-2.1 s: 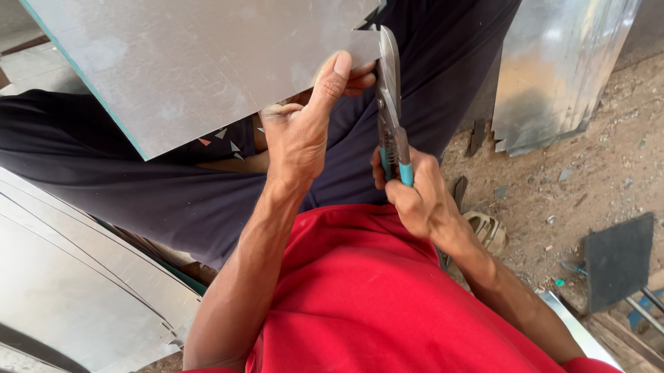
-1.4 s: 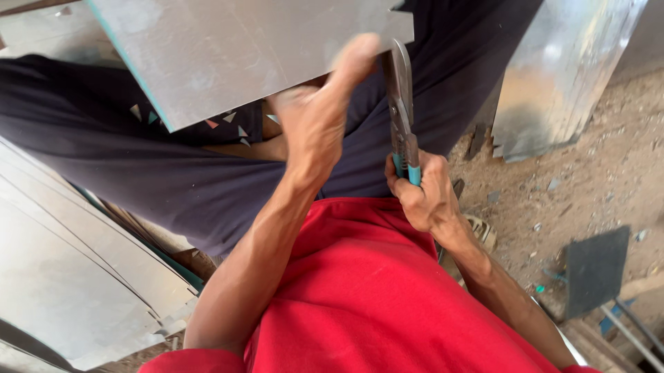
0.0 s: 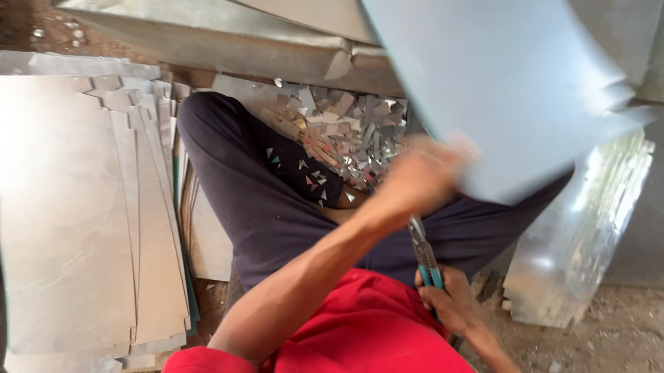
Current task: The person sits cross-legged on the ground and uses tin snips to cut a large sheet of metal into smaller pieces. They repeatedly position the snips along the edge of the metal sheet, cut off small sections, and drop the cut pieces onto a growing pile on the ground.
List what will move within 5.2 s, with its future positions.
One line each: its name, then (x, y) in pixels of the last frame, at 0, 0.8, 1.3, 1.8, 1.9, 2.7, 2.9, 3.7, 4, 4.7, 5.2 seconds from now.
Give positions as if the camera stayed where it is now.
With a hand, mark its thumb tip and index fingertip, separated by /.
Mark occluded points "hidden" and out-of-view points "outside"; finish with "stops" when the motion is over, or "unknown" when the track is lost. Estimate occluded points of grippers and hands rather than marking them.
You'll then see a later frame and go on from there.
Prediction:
tin snips with teal handles: (422, 249) (370, 167) (381, 146) (472, 221) (486, 228) (462, 210) (462, 208) (471, 205) (469, 207) (432, 193) (439, 190)
large thin metal sheet: (498, 83) (341, 51) (313, 47) (370, 76) (398, 95) (451, 127) (458, 131) (402, 112) (394, 112) (392, 112) (388, 109)
left hand: (471, 163)/(477, 171) (289, 132)/(284, 112) (288, 132)/(262, 126) (278, 40)/(296, 52) (374, 106)/(384, 130) (393, 155)/(391, 137) (392, 109)/(383, 133) (472, 140)/(473, 132) (476, 137)/(472, 129) (389, 158)/(372, 117) (392, 157)/(373, 115)
right hand: (426, 287)/(422, 286) (401, 207)/(378, 191) (404, 163)/(406, 162) (476, 258)/(464, 245) (480, 265)/(468, 258) (483, 249)/(482, 252) (487, 244)/(490, 252) (454, 252)/(443, 237) (447, 252)/(436, 247) (460, 246)/(426, 213) (457, 228)/(456, 232)

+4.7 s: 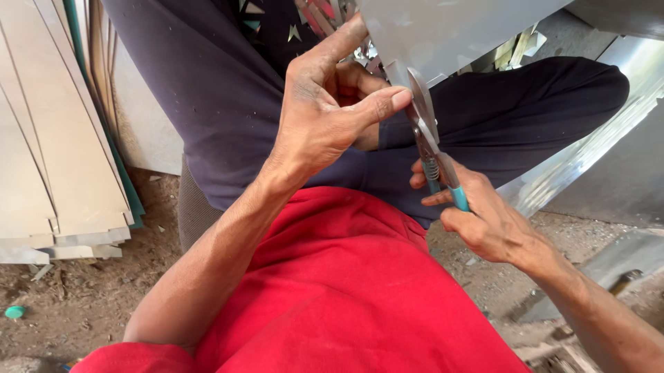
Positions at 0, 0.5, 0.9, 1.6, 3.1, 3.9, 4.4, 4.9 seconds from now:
tin snips with teal handles: (431, 145) (437, 140) (432, 173) (477, 163) (407, 158) (376, 115) (403, 134) (395, 119)
large thin metal sheet: (456, 29) (452, 24) (465, 34) outside outside outside stops
left hand: (399, 97)/(385, 16) (406, 96)/(387, 12) (398, 80)/(381, 67) (526, 95)/(524, 86) outside outside outside outside
right hand: (450, 217)/(415, 167) (449, 192)/(444, 194) (441, 217)/(435, 214) (443, 211)/(437, 170) (409, 188)/(406, 177) (388, 177)/(377, 158) (414, 187)/(409, 158) (406, 175)/(404, 144)

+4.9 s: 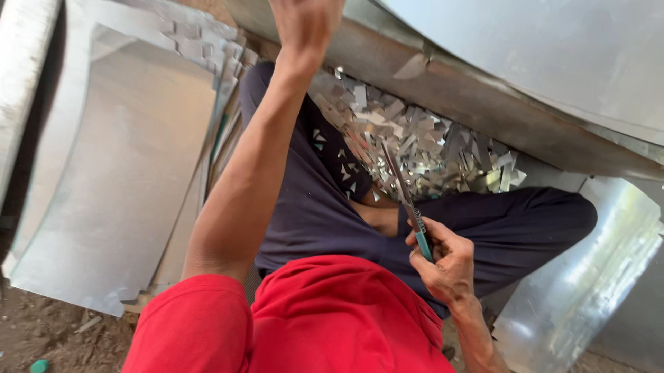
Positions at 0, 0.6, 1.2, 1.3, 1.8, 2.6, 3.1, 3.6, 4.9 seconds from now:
tin snips with teal handles: (409, 205) (390, 168) (426, 179) (429, 192) (454, 300) (457, 311) (428, 224) (437, 248) (439, 238)
large thin metal sheet: (550, 52) (409, 67) (427, 80) (427, 80) (427, 80) (427, 80) (427, 80) (417, 79) (479, 169)
left hand: outside (318, 120)/(310, 109) (344, 146)/(330, 138) (370, 164)/(367, 158) (431, 247)/(431, 265) (441, 273)/(438, 283) (404, 203)/(425, 220) (278, 29)/(318, 54) (431, 173)/(427, 176)
right hand: (416, 247)/(415, 223) (418, 206)/(393, 188) (457, 208)/(452, 208) (447, 238)/(439, 234) (492, 366)/outside (467, 281)/(473, 276) (444, 282)/(437, 220) (424, 288)/(415, 283) (429, 287)/(419, 278)

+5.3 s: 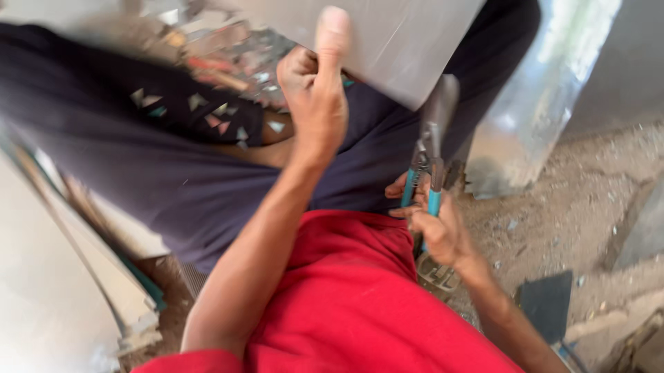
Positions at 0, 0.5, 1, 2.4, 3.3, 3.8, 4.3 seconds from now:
tin snips with teal handles: (428, 161) (408, 132) (414, 123) (341, 148) (344, 139) (387, 156) (425, 142)
large thin metal sheet: (389, 36) (245, 41) (238, 48) (265, 51) (273, 44) (279, 28) outside
left hand: (339, 19)/(344, 42) (394, 46)/(392, 33) (403, 44)/(404, 33) (260, 142)/(261, 142) (265, 142)/(264, 147) (236, 114)/(238, 107) (294, 11)/(292, 14)
right hand: (416, 214)/(396, 180) (401, 201)/(383, 176) (405, 195)/(387, 184) (385, 210)/(363, 190) (378, 191)/(381, 190) (404, 205)/(399, 204) (415, 205)/(398, 190)

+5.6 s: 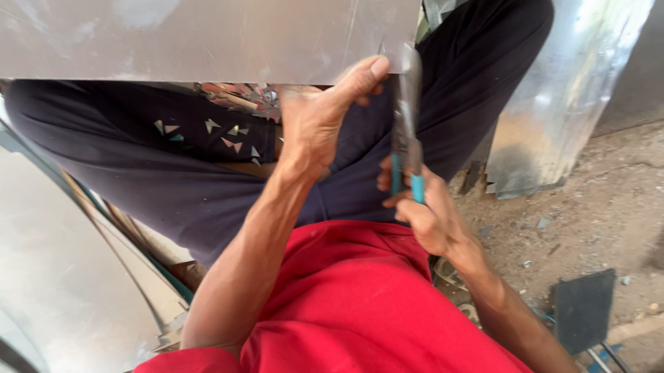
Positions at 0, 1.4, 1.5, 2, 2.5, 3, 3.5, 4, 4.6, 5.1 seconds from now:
tin snips with teal handles: (407, 133) (411, 144) (408, 142) (405, 141) (394, 141) (391, 150) (355, 146) (386, 126) (322, 133) (235, 122)
large thin metal sheet: (207, 39) (204, 53) (203, 48) (220, 18) (204, 22) (193, 45) (217, 68) outside outside (50, 41)
left hand: (381, 68)/(377, 61) (232, 144)/(214, 120) (233, 132)/(225, 117) (239, 93)/(254, 96) (242, 105)/(225, 88) (238, 158)/(218, 122) (247, 146)/(221, 115) outside outside/(2, 30) (83, 125)/(53, 91)
right hand: (404, 203)/(385, 169) (436, 203)/(414, 183) (435, 200)/(413, 182) (436, 201)/(412, 180) (424, 197)/(402, 178) (426, 214)/(399, 175) (395, 197)/(389, 188) (414, 183)/(413, 182) (358, 184)/(338, 174) (283, 174)/(264, 163)

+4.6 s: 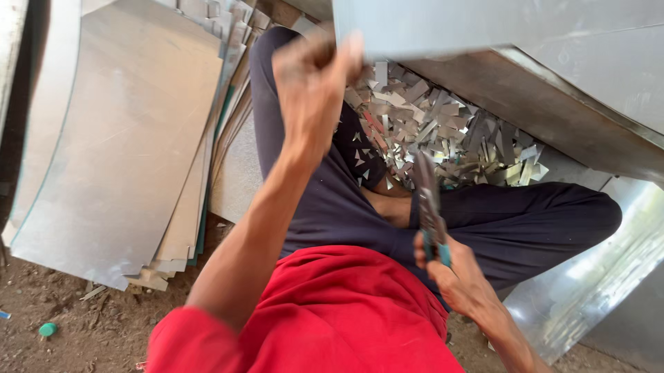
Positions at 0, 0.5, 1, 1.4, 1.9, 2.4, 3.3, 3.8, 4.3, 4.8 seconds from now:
tin snips with teal handles: (431, 212) (391, 166) (430, 199) (444, 210) (444, 206) (437, 212) (474, 213) (466, 218) (410, 199) (416, 195)
large thin metal sheet: (456, 23) (404, 72) (400, 97) (379, 108) (375, 109) (360, 77) (420, 113) (412, 128) (380, 114) (369, 109)
left hand: (352, 38)/(355, 37) (350, 110)/(344, 80) (395, 119)/(393, 124) (459, 158)/(456, 153) (459, 164)/(456, 156) (433, 154)/(440, 150) (487, 171)/(488, 167) (479, 166)/(478, 164) (363, 149)/(336, 96) (351, 150)/(327, 101)
right hand: (435, 265)/(419, 247) (404, 222)/(387, 205) (445, 259)/(422, 239) (421, 270)/(414, 225) (424, 266)/(410, 243) (438, 262)/(437, 255) (436, 262)/(428, 239) (432, 262)/(419, 252) (433, 258)/(399, 220) (442, 242)/(431, 233)

